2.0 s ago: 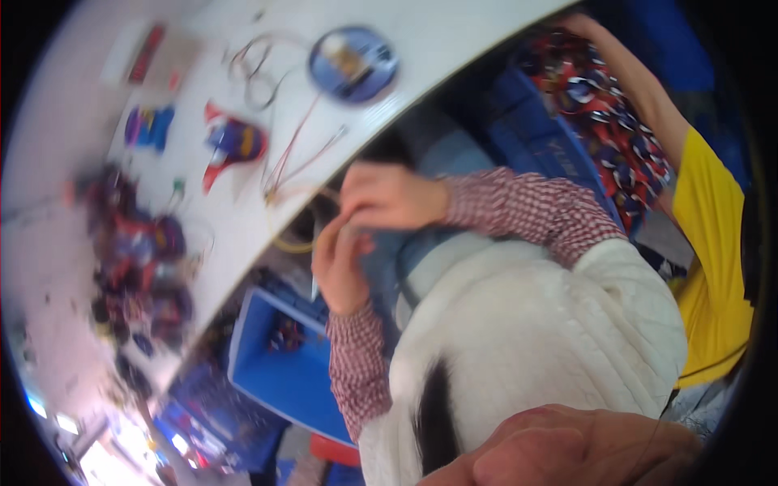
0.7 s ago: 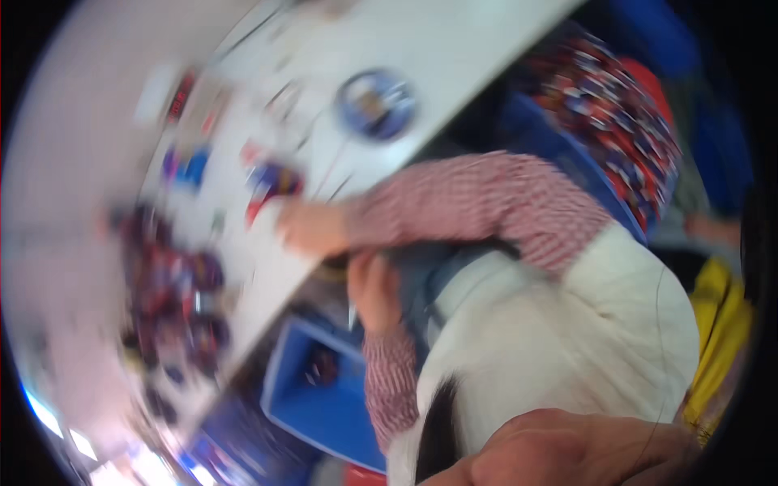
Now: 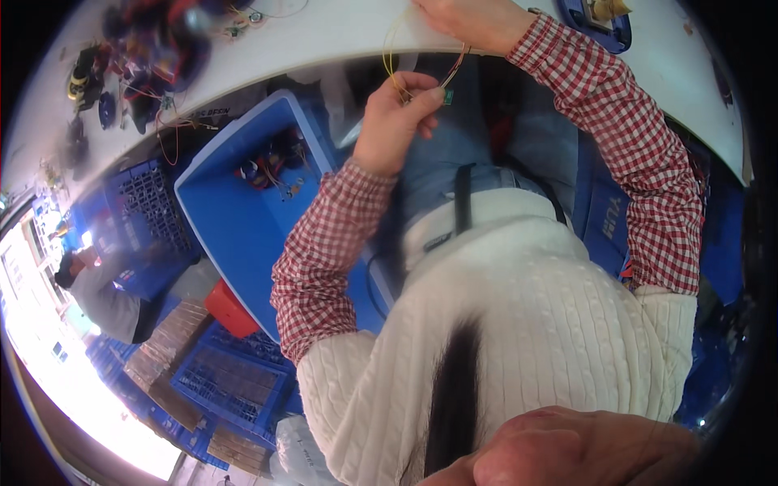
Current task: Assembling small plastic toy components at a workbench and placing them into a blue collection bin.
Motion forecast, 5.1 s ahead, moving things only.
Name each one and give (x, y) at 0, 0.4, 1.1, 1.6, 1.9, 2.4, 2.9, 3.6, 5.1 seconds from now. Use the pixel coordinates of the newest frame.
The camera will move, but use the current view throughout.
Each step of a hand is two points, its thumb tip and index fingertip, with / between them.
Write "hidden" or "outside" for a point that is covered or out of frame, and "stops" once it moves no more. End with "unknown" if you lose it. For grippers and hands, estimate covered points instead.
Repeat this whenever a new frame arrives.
wire harness with small circuit boards: (419, 67) (419, 61) (404, 52) (420, 37) (396, 27) (439, 36) (513, 24) (508, 44) (457, 70)
left hand: (438, 97)/(434, 89) (435, 103)/(432, 97) (435, 100)/(434, 92) (438, 93)/(433, 74) (414, 77)/(416, 64) (464, 88)/(462, 76) (508, 119)/(513, 116) (509, 121)/(511, 118) (479, 136)/(483, 119)
right hand: (426, 12)/(426, 8) (417, 10)/(418, 5) (501, 61)/(502, 40) (469, 92)/(461, 84) (444, 66)/(434, 65) (476, 58)/(473, 56) (584, 81)/(573, 73) (576, 83)/(566, 81) (451, 29)/(448, 20)

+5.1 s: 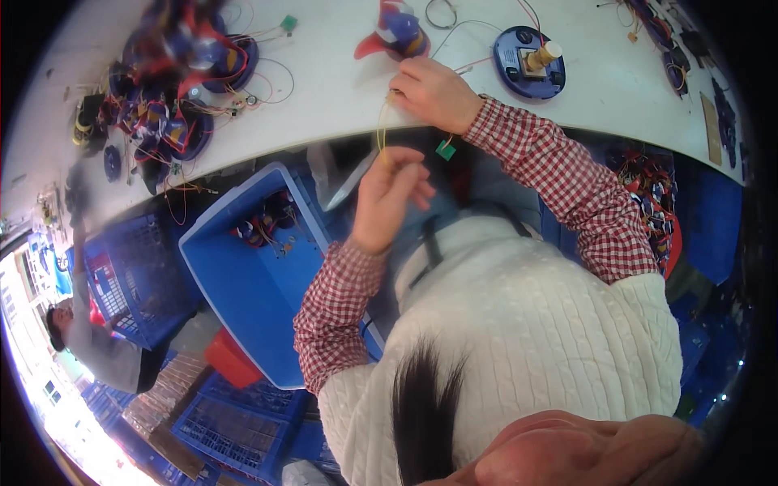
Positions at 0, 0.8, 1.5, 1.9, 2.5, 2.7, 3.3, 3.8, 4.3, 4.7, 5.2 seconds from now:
wire harness with small circuit boards: (401, 125) (415, 124) (431, 123) (437, 127) (433, 124) (431, 125) (423, 124) (420, 118) (427, 121) (398, 117) (437, 117)
wooden test plug with power leads: (541, 57) (541, 57) (541, 57) (541, 57) (541, 57) (541, 57) (541, 57) (541, 57) (541, 57) (541, 57) (488, 39)
left hand: (416, 172)/(420, 160) (439, 154)/(441, 148) (435, 148)/(448, 143) (448, 156)/(455, 154) (455, 165)/(454, 163) (452, 161)/(452, 161) (450, 158)/(449, 156) (449, 157)/(449, 157) (443, 157)/(444, 158) (396, 164)/(384, 147) (472, 126)/(447, 64)
right hand: (400, 92)/(397, 86) (389, 88)/(393, 85) (473, 147)/(466, 134) (472, 152)/(463, 140) (473, 160)/(472, 152) (472, 158)/(472, 151) (468, 153)/(465, 145) unknown

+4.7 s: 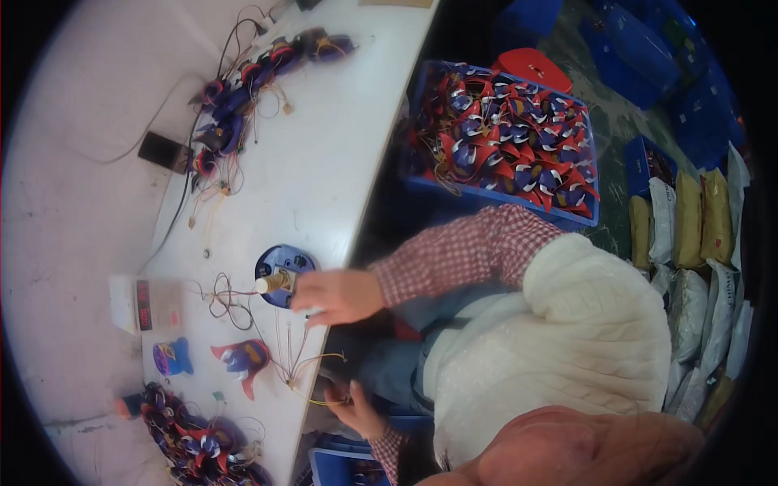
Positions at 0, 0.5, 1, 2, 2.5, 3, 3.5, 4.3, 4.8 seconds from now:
purple toy head with red horns: (244, 360) (244, 360) (244, 360) (244, 360) (212, 365) (209, 369) (232, 303) (222, 353) (235, 397)
round blue toy base: (284, 272) (284, 272) (279, 273) (293, 241) (293, 241) (293, 241) (293, 241) (276, 317) (266, 340)
wire harness with small circuit boards: (310, 377) (298, 388) (298, 388) (298, 388) (264, 372) (253, 315) (288, 288) (265, 323) (262, 375)
wooden test plug with power leads: (275, 283) (262, 299) (265, 296) (271, 223) (225, 213) stops
left hand: (349, 389)/(335, 387) (330, 338)/(272, 345) (319, 289)/(262, 284) (286, 372)/(256, 382) (224, 350)/(220, 358) (211, 363)/(212, 352) (249, 292)/(242, 290) (224, 349)/(228, 332) (232, 393)/(233, 372)
right hand: (314, 328)/(303, 314) (272, 314)/(261, 293) (274, 304)/(272, 291) (267, 214)/(260, 206) (273, 388)/(269, 388) (236, 298)/(236, 298) (264, 253)/(265, 246) (222, 305)/(221, 297) (222, 357)/(225, 349)

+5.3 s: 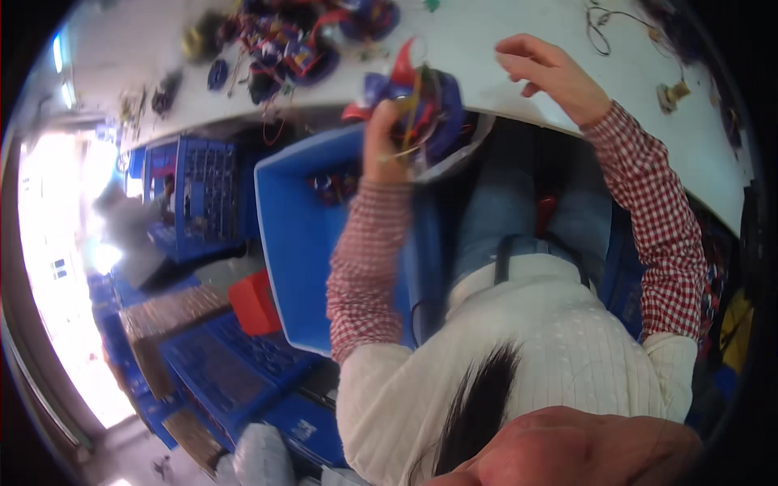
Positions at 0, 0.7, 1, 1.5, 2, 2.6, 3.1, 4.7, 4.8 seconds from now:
purple toy head with red horns: (396, 97) (308, 223) (343, 197) hidden hidden hidden hidden hidden hidden
round blue toy base: (434, 112) (336, 230) (373, 210) hidden hidden hidden hidden hidden hidden
wire harness with small circuit boards: (417, 119) (339, 224) hidden hidden hidden hidden hidden hidden hidden
purple toy head with red horns: hidden hidden hidden hidden hidden (702, 72) (698, 105) (394, 38) (391, 40)
round blue toy base: hidden hidden hidden hidden hidden (698, 105) (699, 136) (637, 107) (637, 104)
wire harness with small circuit boards: hidden hidden hidden hidden hidden hidden (687, 157) (385, 120) (383, 120)
left hand: (388, 105)/(401, 86) (314, 229)/(313, 223) (349, 207)/(350, 202) (321, 233)/(312, 230) (574, 49)/(582, 36) unknown
right hand: (508, 60)/(498, 54) (488, 56)/(479, 41) (483, 50)/(473, 36) (508, 48)/(508, 23) unknown

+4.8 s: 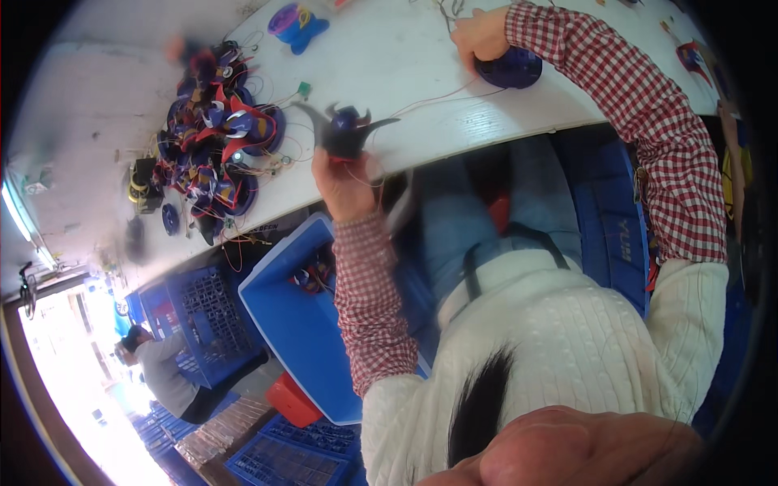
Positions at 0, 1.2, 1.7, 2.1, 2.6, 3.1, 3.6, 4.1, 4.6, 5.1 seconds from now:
wooden test plug with power leads: (486, 3) (486, 3) (512, 8) (532, 13) (504, 35) (508, 42) (509, 37) (517, 38) stops
purple toy head with red horns: (344, 129) (364, 23) (373, 54) stops
round blue toy base: (508, 64) (550, 13) (550, 13) (498, 43) (496, 45) (497, 44) (519, 40) stops
wire harness with small circuit boards: (371, 182) (371, 99) (371, 99) (371, 99) (371, 99) (371, 99) (371, 99) (388, 119) (386, 137) (401, 127)
left hand: (323, 143)/(332, 129) (388, 73)/(377, 73) (437, 47)/(426, 35) (465, 38)/(455, 38) (463, 35)/(456, 35) (469, 36)/(461, 37) (393, 54)/(387, 49) (358, 145)/(348, 134) (364, 197)/(377, 190) (404, 185)/(418, 178)
right hand: (487, 57)/(481, 68) (366, 37)/(356, 1) (486, 8)/outside (519, 14)/(522, 10) (502, 36)/(499, 24) (502, 42)/(501, 32) (507, 39)/(507, 28) (396, 89)/(396, 79) (394, 103)/(401, 98) (426, 172)/(422, 160)

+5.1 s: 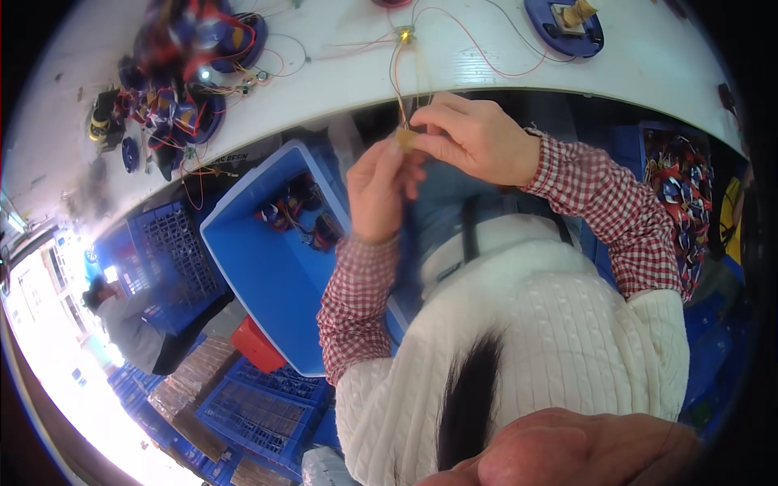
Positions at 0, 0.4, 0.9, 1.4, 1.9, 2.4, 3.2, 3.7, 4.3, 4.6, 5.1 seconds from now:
wooden test plug with power leads: (573, 16) (573, 16) (573, 16) (573, 16) (573, 16) (573, 16) (573, 16) (573, 16) outside (560, 7) (603, 11)
round blue toy base: (564, 23) (564, 23) (564, 23) (564, 23) (564, 23) (564, 23) (564, 23) (564, 23) (538, 22) (559, 30) (539, 37)
wire harness with small circuit boards: (405, 79) (402, 80) (408, 74) (417, 68) (422, 67) (446, 106) (420, 78) (403, 70) (388, 53) stops
left hand: (393, 147)/(411, 140) (398, 151)/(409, 146) (388, 148)/(394, 143) (412, 137)/(413, 135) (436, 140)/(435, 146) (438, 142)/(437, 149) (432, 144)/(433, 152) (423, 139)/(406, 128) (537, 41)/outside (566, 52)/(557, 14) (505, 78)/(499, 25)
right hand: (424, 140)/(422, 125) (454, 148)/(450, 123) (439, 139)/(431, 127) (464, 144)/(463, 142) (461, 145)/(462, 138) (460, 145)/(456, 137) (458, 150)/(459, 141) (450, 142)/(449, 125) outside (559, 7)/outside outside

